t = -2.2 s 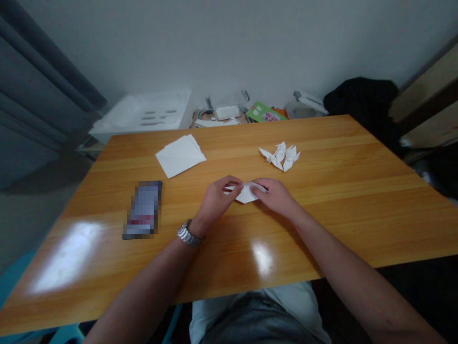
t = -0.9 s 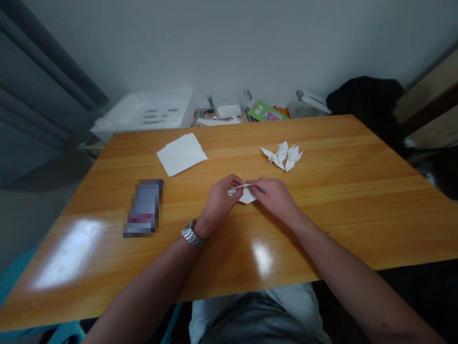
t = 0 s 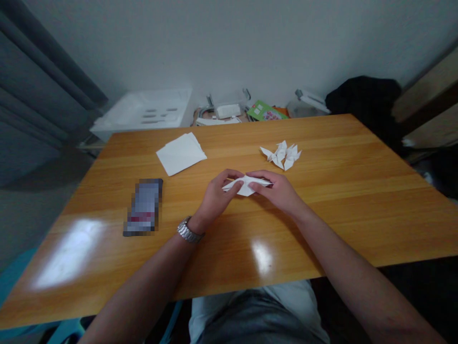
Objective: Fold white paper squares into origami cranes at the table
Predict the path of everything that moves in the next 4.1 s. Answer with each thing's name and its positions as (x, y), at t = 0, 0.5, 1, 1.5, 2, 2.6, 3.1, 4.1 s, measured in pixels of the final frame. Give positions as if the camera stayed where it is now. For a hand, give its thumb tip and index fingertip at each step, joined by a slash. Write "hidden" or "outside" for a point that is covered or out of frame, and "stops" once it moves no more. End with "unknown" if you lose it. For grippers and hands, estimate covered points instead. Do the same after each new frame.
folded white origami paper: (246, 185) (245, 185) (246, 188) (247, 189) (247, 189) (247, 190) (247, 192) (245, 196)
left hand: (243, 181)/(242, 178) (246, 182)/(243, 181) (246, 182)/(243, 183) (246, 183)/(244, 181) (245, 182)/(243, 183) stops
right hand: (249, 185)/(246, 176) (249, 187)/(246, 177) (249, 183)/(248, 178) (252, 179)/(252, 178) (254, 178)/(253, 177) (254, 177)/(254, 177) (251, 182)/(253, 182) (249, 185)/(252, 186)

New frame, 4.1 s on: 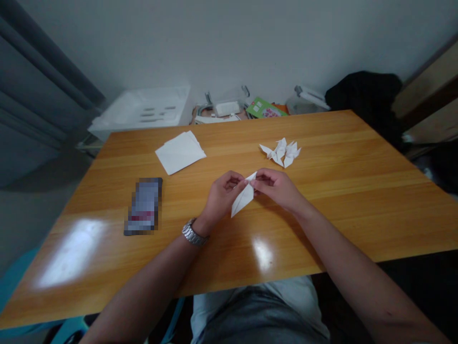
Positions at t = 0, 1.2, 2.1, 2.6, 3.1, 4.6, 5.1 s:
folded white origami paper: (245, 194) (248, 200) (249, 200) (248, 200) (247, 191) (247, 183) (247, 194)
left hand: (249, 182)/(244, 183) (254, 190)/(249, 188) (254, 190)/(249, 188) (255, 189)/(249, 188) (249, 184)/(245, 186) (244, 182)/(241, 183) (245, 184)/(242, 186)
right hand: (249, 183)/(252, 184) (253, 178)/(254, 178) (251, 180)/(253, 181) (248, 187)/(252, 186) (249, 183)/(250, 185) (254, 178)/(254, 179) (247, 187)/(249, 194)

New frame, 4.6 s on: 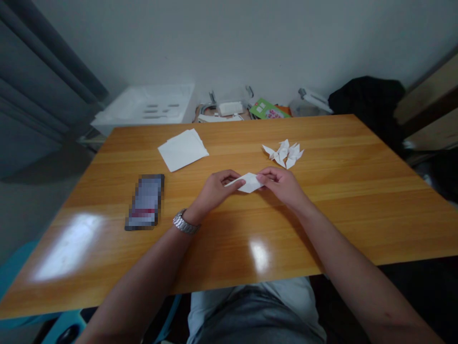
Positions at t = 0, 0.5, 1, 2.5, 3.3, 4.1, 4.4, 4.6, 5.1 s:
folded white origami paper: (249, 183) (248, 193) (248, 192) (249, 190) (248, 187) stops
left hand: (246, 181)/(243, 182) (247, 183)/(244, 185) (244, 175)/(242, 178) (244, 181)/(248, 182) (247, 197)/(246, 182) (245, 203)/(248, 186) (238, 203)/(239, 184) (234, 203)/(234, 184) (249, 204)/(248, 185)
right hand: (256, 177)/(256, 179) (249, 186)/(250, 193) (247, 185)/(246, 192) (250, 184)/(249, 190) (247, 194)/(245, 178) stops

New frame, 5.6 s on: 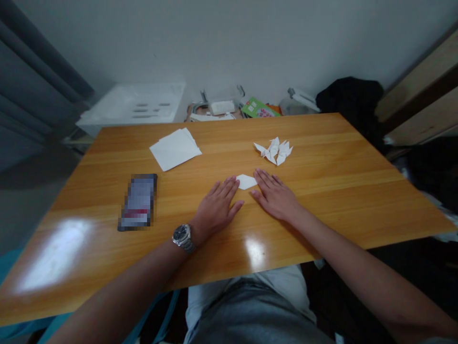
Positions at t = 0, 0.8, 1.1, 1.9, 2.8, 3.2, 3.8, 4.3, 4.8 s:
left hand: (242, 203)/(241, 183) (240, 195)/(242, 182) (241, 195)/(240, 176) (231, 197)/(231, 177) (238, 205)/(243, 187) (240, 204)/(243, 187) (233, 195)/(238, 185) (238, 199)/(240, 191) (239, 195)/(239, 195)
right hand: (253, 192)/(255, 173) (241, 195)/(241, 176) (243, 193)/(241, 175) (241, 194)/(242, 176) (256, 196)/(256, 175) (257, 193)/(256, 176) (244, 185)/(239, 185) (244, 193)/(240, 194) (243, 193)/(241, 195)

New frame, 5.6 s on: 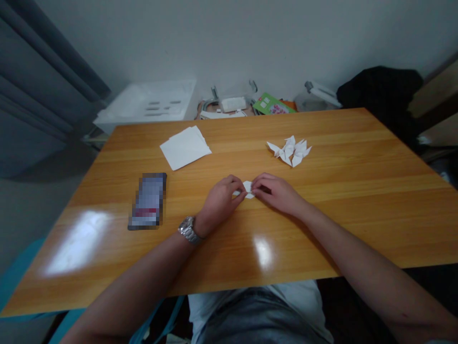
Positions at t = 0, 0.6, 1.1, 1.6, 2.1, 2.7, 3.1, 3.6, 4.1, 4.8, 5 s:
folded white origami paper: (248, 189) (249, 189) (248, 189) (250, 190) (250, 189) (249, 188) (250, 189) (251, 183) (251, 179) (248, 184) (248, 184)
left hand: (245, 192)/(245, 194) (245, 190)/(246, 189) (244, 189)/(246, 190) (245, 189)/(246, 190) (248, 189)/(246, 190) (243, 191)/(247, 187) (243, 191)/(248, 187) (239, 192)/(248, 188) (246, 199)/(252, 186) (236, 193)/(245, 183) (236, 193)/(245, 183)
right hand: (254, 191)/(252, 193) (254, 189)/(251, 190) (254, 189)/(253, 190) (254, 188)/(254, 190) (253, 189)/(254, 190) (254, 188)/(254, 184) (258, 188)/(254, 184) (259, 185)/(255, 180) (259, 186)/(254, 184) (257, 193)/(247, 182) (256, 195)/(248, 184)

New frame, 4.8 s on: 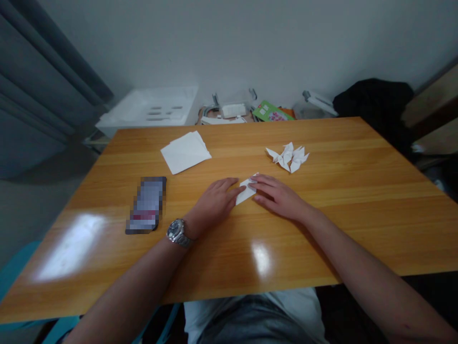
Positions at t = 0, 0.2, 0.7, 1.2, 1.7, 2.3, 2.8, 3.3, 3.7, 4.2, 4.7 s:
left hand: (235, 198)/(245, 188) (235, 198)/(244, 188) (238, 200)/(247, 192) (242, 202)/(250, 190) (247, 202)/(249, 196) (248, 202)/(248, 201) (248, 199)/(248, 199) (246, 195)/(244, 196) stops
right hand: (256, 198)/(246, 187) (255, 200)/(247, 189) (256, 197)/(251, 193) (256, 198)/(250, 197) (254, 200)/(251, 200) (254, 199)/(253, 202) (254, 198)/(253, 201) (254, 194)/(255, 197) stops

